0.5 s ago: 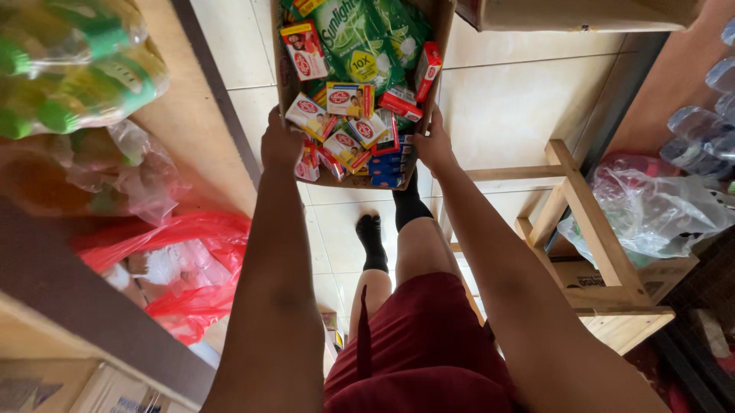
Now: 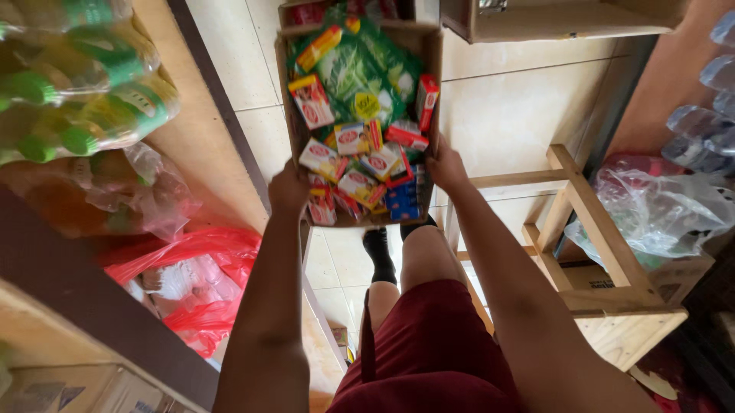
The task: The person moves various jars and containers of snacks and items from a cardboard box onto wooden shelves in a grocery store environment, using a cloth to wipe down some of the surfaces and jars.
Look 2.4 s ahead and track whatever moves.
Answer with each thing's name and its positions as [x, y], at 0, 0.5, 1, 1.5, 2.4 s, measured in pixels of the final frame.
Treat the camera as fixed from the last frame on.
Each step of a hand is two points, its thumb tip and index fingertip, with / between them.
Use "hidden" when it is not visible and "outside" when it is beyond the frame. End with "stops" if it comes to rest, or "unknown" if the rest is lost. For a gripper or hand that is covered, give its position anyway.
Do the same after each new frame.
cardboard box of soap bars and green detergent pouches: [361, 124] [392, 250] [586, 342] [653, 338] outside
left hand: [304, 172]/[301, 167] [316, 290]/[309, 273] [483, 387]/[471, 360] [554, 353]/[541, 334] outside/[518, 390]
right hand: [430, 159]/[431, 135] [469, 281]/[471, 249] [670, 401]/[676, 375] [716, 392]/outside outside

